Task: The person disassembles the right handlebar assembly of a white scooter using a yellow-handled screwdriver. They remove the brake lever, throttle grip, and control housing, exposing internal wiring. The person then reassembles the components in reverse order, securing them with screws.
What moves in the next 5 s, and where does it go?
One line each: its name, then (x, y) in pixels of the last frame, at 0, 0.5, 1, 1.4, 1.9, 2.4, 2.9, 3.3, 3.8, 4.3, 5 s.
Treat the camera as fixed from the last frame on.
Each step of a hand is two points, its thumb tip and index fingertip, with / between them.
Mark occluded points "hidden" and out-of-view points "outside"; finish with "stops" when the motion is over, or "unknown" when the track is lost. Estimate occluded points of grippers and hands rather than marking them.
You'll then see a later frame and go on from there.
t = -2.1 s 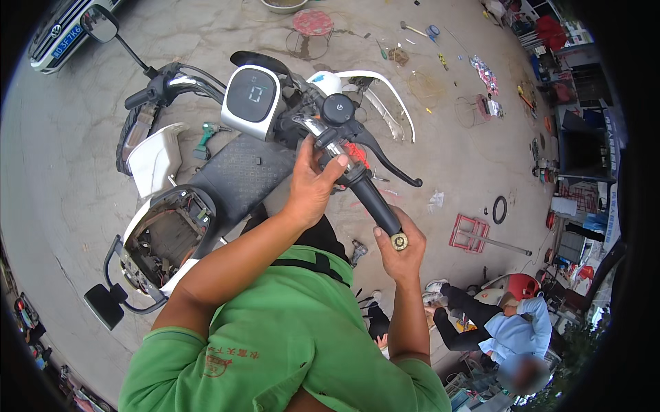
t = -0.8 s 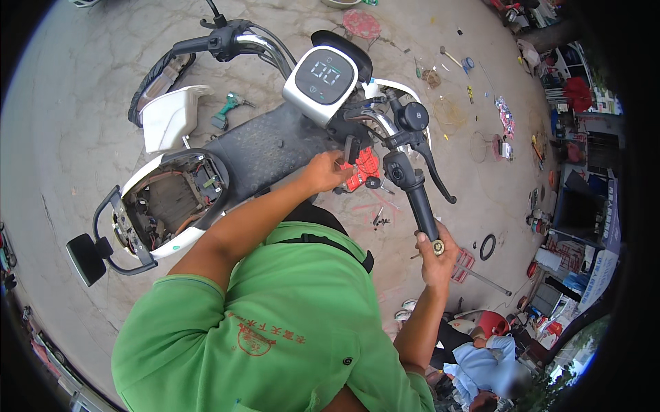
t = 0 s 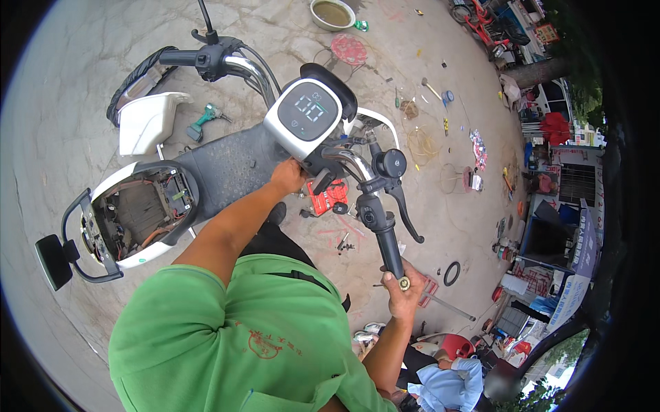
yellow-handled screwdriver: (404, 283) (397, 280) (395, 276) (395, 277) (388, 278) (384, 280) (385, 288) (392, 289) (384, 269) stops
black throttle grip with switch housing: (385, 238) (379, 236) (381, 230) (381, 235) (376, 233) (369, 235) (367, 241) (367, 247) (367, 259) stops
left hand: (304, 174)/(300, 168) (290, 199)/(286, 191) (380, 197)/(379, 187) (380, 199)/(375, 191) (377, 195)/(368, 188) (367, 198)/(360, 190) (365, 212)/(359, 189) (367, 228)/(362, 200) (352, 248)/(365, 215) (351, 253)/(365, 228) (353, 248)/(370, 219)
right hand: (385, 273)/(390, 260) (377, 269)/(385, 255) (377, 264)/(393, 249) (377, 266)/(389, 249) (372, 265)/(388, 250) (372, 266)/(378, 253) (364, 276)/(381, 259) (367, 291)/(371, 270) (366, 294)/(379, 271) stops

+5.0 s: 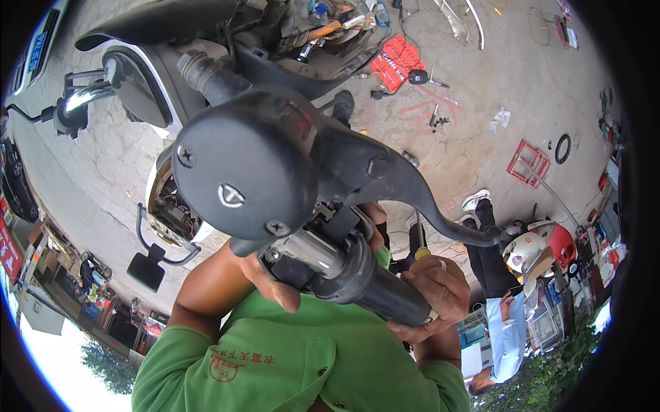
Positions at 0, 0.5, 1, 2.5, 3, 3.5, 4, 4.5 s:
black throttle grip with switch housing: (367, 280) (369, 279) (365, 284) (345, 281) (350, 277) (356, 277) (359, 281) (372, 274)
left hand: (282, 321)/(368, 205) (271, 326)/(365, 210) (261, 340)/(361, 221) (259, 314)/(357, 215) (265, 311)/(362, 211) (277, 325)/(366, 205) (276, 322)/(361, 204) (281, 320)/(362, 189)

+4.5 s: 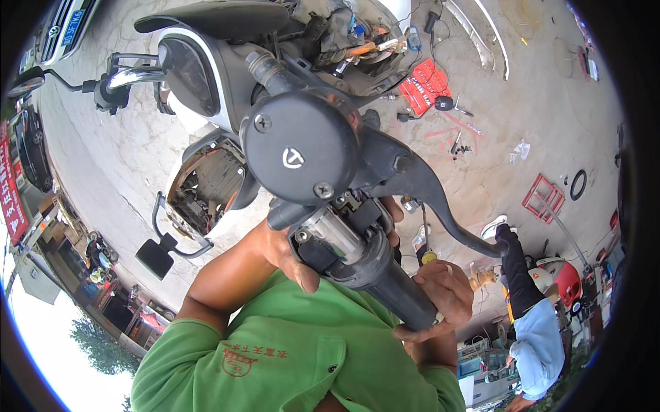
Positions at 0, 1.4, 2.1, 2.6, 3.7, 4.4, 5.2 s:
yellow-handled screwdriver: (429, 259) (437, 293) (582, 271) (594, 247) (610, 191) (587, 211) hidden
black throttle grip with switch housing: (383, 274) (384, 243) (388, 251) (385, 252) (385, 263) (382, 276) (386, 277)
left hand: (294, 304)/(383, 192) (320, 223)/(348, 153) (330, 236)/(366, 157) (330, 239)/(366, 160) (332, 263)/(370, 169) (321, 298)/(379, 190) (322, 307)/(374, 200)
right hand: (384, 322)/(418, 277) (401, 284)/(422, 265) unknown

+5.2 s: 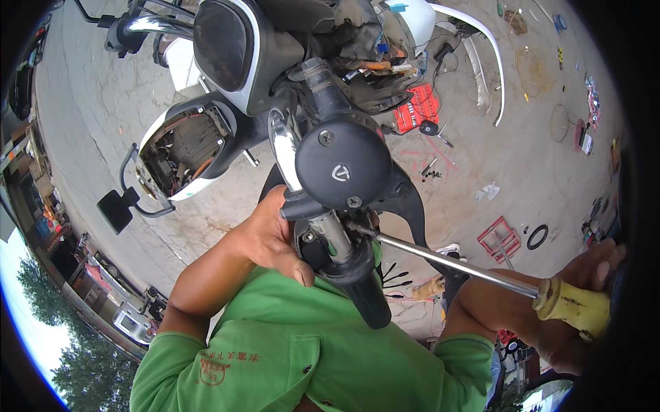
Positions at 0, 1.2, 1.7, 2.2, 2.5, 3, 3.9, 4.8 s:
yellow-handled screwdriver: hidden hidden hidden (576, 306) (504, 390) (414, 297) (431, 307) (388, 208)
black throttle grip with switch housing: (359, 277) (345, 296) (343, 298) (339, 301) (350, 320) (354, 288) (359, 278) (394, 286)
left hand: (301, 294)/(359, 208) (301, 281)/(361, 190) (308, 283)/(368, 190) (307, 280)/(367, 192) (311, 286)/(367, 188) (309, 169)/(337, 149) (353, 132)/(351, 137) (260, 159)/(261, 148)

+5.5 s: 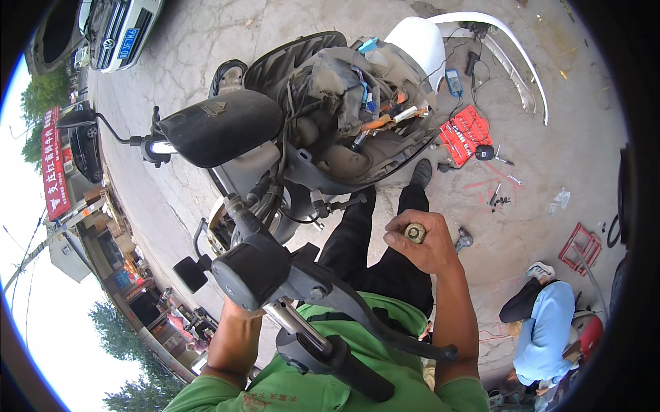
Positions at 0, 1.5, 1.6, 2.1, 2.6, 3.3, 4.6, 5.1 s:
yellow-handled screwdriver: (415, 233) (424, 382) (422, 388) (402, 394) (365, 366) (298, 366) (313, 385) (300, 349)
black throttle grip with switch housing: (343, 366) (355, 395) (353, 399) (349, 391) (313, 357) (264, 319) (231, 307) (252, 348)
left hand: (240, 256)/(261, 234) (299, 288)/(321, 296) (305, 283)/(325, 293) (338, 293)/(358, 302) (301, 288)/(319, 297) (222, 287)/(284, 286) (199, 271)/(256, 296) (230, 316)/(297, 318)
right hand: (387, 239)/(392, 232) (393, 387)/(409, 368) (391, 391)/(409, 372) (379, 387)/(399, 380) (352, 351)/(362, 347) (283, 345)/(296, 348) (319, 391)/(326, 397) (282, 332)/(300, 331)

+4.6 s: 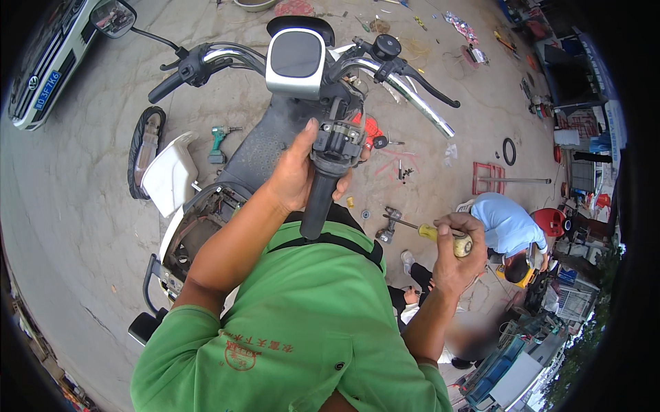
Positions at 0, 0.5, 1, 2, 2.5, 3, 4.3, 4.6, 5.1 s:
yellow-handled screwdriver: (433, 234) (389, 232) (410, 229) (394, 238) (394, 233) (400, 233) (406, 232) (405, 229) (400, 226)
black throttle grip with switch housing: (327, 176) (377, 182) (392, 180) (370, 179) (370, 178) (380, 175) (377, 166) (372, 163) (368, 159)
left hand: (304, 116)/(357, 130) (366, 118)/(393, 127) (376, 106)/(401, 130) (335, 99)/(388, 122) (337, 97)/(390, 123) (347, 83)/(403, 121) (334, 80)/(403, 110) (348, 78)/(397, 112) (344, 77)/(391, 108)
right hand: (444, 225)/(452, 218) (362, 230)/(376, 211) (385, 229)/(397, 209) (358, 236)/(377, 213) (357, 241)/(373, 217) (365, 252)/(372, 222) (371, 239)/(384, 208) (368, 234)/(383, 201) (365, 227)/(383, 194)

